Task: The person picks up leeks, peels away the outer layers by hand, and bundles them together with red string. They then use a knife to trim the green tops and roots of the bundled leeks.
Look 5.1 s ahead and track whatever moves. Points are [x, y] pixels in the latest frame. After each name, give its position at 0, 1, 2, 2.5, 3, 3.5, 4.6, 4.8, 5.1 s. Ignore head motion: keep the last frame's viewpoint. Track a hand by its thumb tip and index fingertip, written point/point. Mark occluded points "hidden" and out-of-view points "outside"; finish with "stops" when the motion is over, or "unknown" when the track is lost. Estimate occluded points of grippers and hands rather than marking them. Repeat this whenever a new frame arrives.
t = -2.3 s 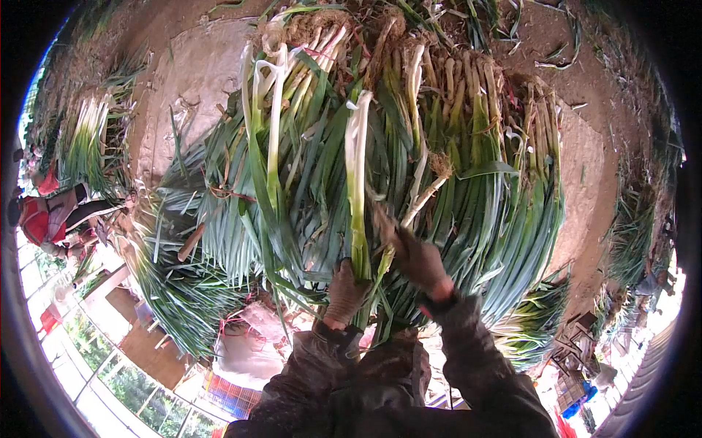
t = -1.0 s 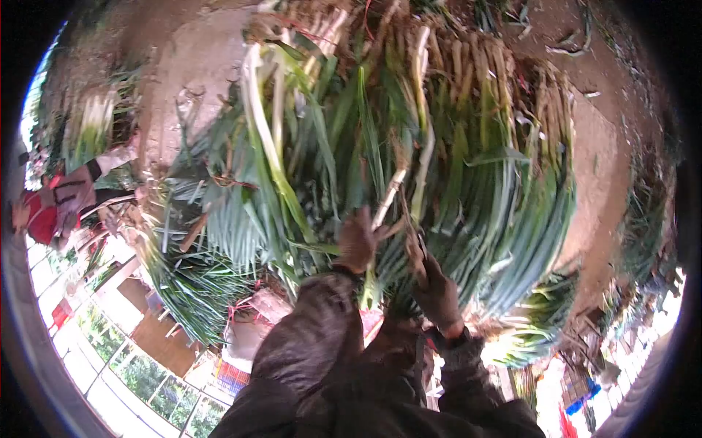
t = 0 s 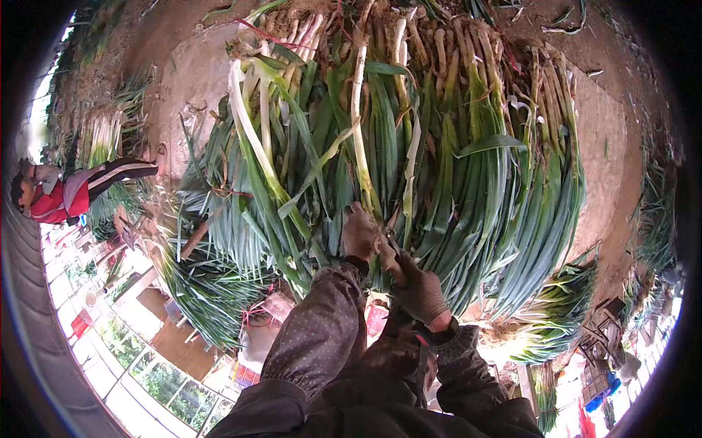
knife: [385, 250] [375, 201] [372, 158] [376, 261] [381, 242] [318, 147] [397, 215] [393, 217] [399, 218]
slender leek: [367, 192] [355, 203] [339, 205] [341, 219] [346, 229] [296, 228] [237, 167] stops
left hand: [374, 219]/[357, 204] [367, 225]/[362, 218] [353, 234]/[357, 230] [357, 238]/[347, 219] [364, 250]/[353, 224] [319, 257]/[307, 226] [339, 115]/[325, 98] [337, 118]/[322, 103] [332, 120]/[318, 102]
right hand: [393, 278]/[401, 249] [390, 230]/[392, 205] [385, 188]/[386, 163] [397, 304]/[405, 267] [392, 269]/[400, 240] [343, 188]/[342, 148] [404, 262]/[410, 228] stops

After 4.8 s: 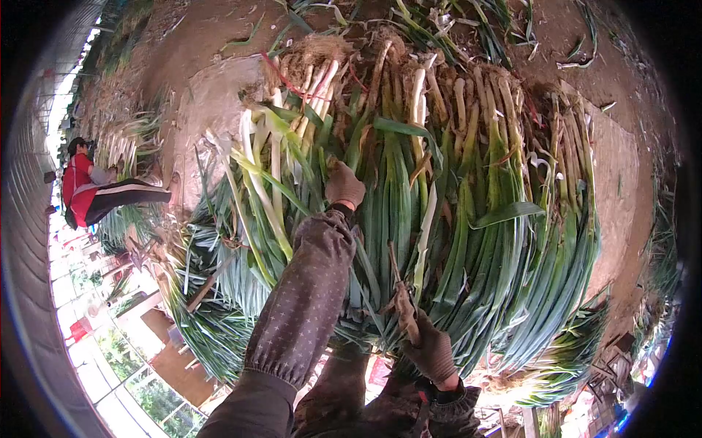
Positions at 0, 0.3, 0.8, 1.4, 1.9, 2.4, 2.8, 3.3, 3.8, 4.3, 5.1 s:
knife: [401, 296] [408, 297] [431, 293] [469, 319] [432, 366] [436, 333] [438, 312] [437, 283] [439, 212] [446, 244] [461, 322]
thick leafy leek: [355, 142] [351, 148] [356, 150] [413, 251] [422, 288] [421, 285] [422, 280] [422, 278] [421, 288] [426, 294] [437, 288]
long leafy leek: hidden hidden hidden [398, 212] [389, 232] stops
left hand: [350, 180]/[335, 163] [345, 181]/[331, 159] [353, 184]/[345, 171] [416, 322]/[411, 302] [414, 332]/[412, 321] [406, 331]/[405, 326] [397, 325]/[401, 328] [397, 320]/[407, 323] [393, 316]/[411, 331] [423, 339]/[427, 320] [441, 314]/[427, 287]
right hand: [406, 344]/[414, 310] [407, 344]/[417, 309] [423, 337]/[437, 305] [445, 370]/[463, 338] [425, 399]/[445, 371] [433, 363]/[445, 341] [440, 344]/[450, 325] [440, 319]/[449, 296] [438, 246]/[448, 229] [448, 276]/[454, 266] [452, 363]/[466, 332]

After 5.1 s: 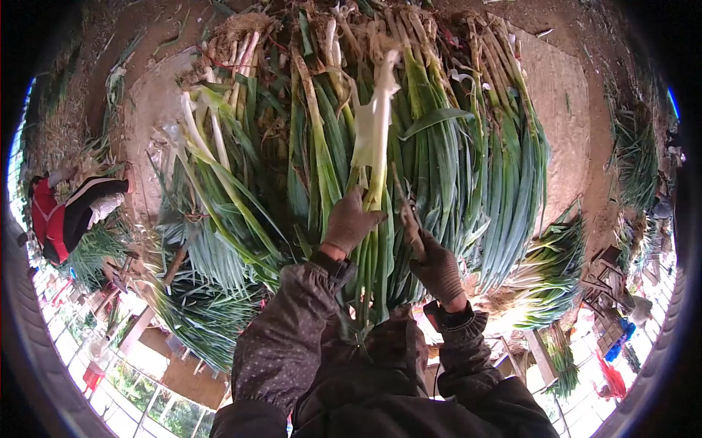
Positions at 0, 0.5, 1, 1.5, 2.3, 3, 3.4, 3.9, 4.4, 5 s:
knife: [408, 219] [379, 261] [373, 196] [367, 221] [359, 261] [342, 199] [325, 154] [321, 145] [338, 215] [303, 137]
thick leafy leek: [375, 192] [341, 209] [209, 178] [200, 186] stops
long leafy leek: [320, 148] [320, 148] [320, 148] [320, 148] [318, 190] [319, 193] [323, 197] [329, 208] [336, 213] [343, 210]
left hand: [385, 214]/[367, 194] [347, 228]/[342, 211] [212, 192]/[213, 168] [335, 188]/[306, 164] [336, 238]/[338, 233] [329, 232]/[336, 233] [328, 232]/[334, 232] [328, 229]/[339, 227] [344, 237]/[348, 230] [323, 229]/[315, 229]
right hand: [412, 262]/[417, 228] [398, 296]/[397, 262] [385, 237]/[387, 204] [379, 263]/[379, 231] [369, 300]/[378, 263] [360, 232]/[361, 210] [342, 187]/[341, 161] [333, 173]/[335, 152] [356, 245]/[355, 215] [315, 165]/[319, 147]

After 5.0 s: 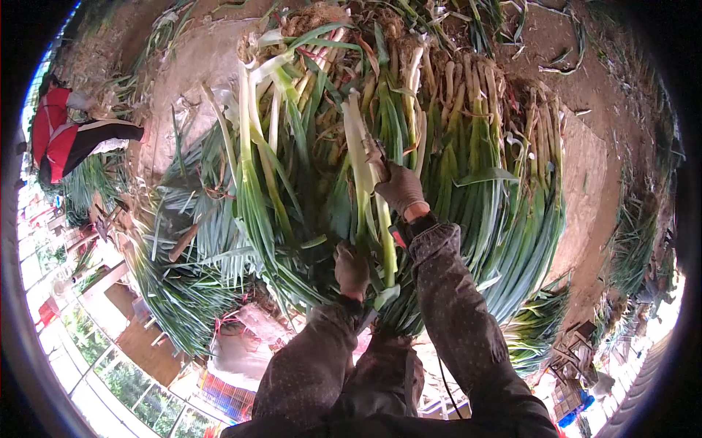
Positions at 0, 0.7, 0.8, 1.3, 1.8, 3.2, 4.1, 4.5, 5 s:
knife: [373, 153] [410, 209] [411, 223] [409, 226] [380, 225] [397, 237] [394, 333] [389, 315] [385, 306]
long leafy leek: [385, 235] [331, 215] [286, 210] [230, 136] [296, 151] [276, 177] stops
left hand: [360, 248]/[350, 245] [343, 255]/[342, 232] [294, 255]/[299, 222] [240, 146]/[240, 135] [314, 173]/[313, 139] [357, 183]/[335, 161] [390, 309]/[366, 291] [383, 305]/[364, 296] [379, 304]/[360, 288]
right hand: [378, 185]/[384, 168] [409, 248]/[415, 218] [411, 262]/[416, 233] [410, 267]/[414, 236] [398, 269]/[397, 233] [403, 284]/[407, 247] [397, 371]/[413, 342] [394, 351]/[405, 328] [393, 335]/[401, 316]

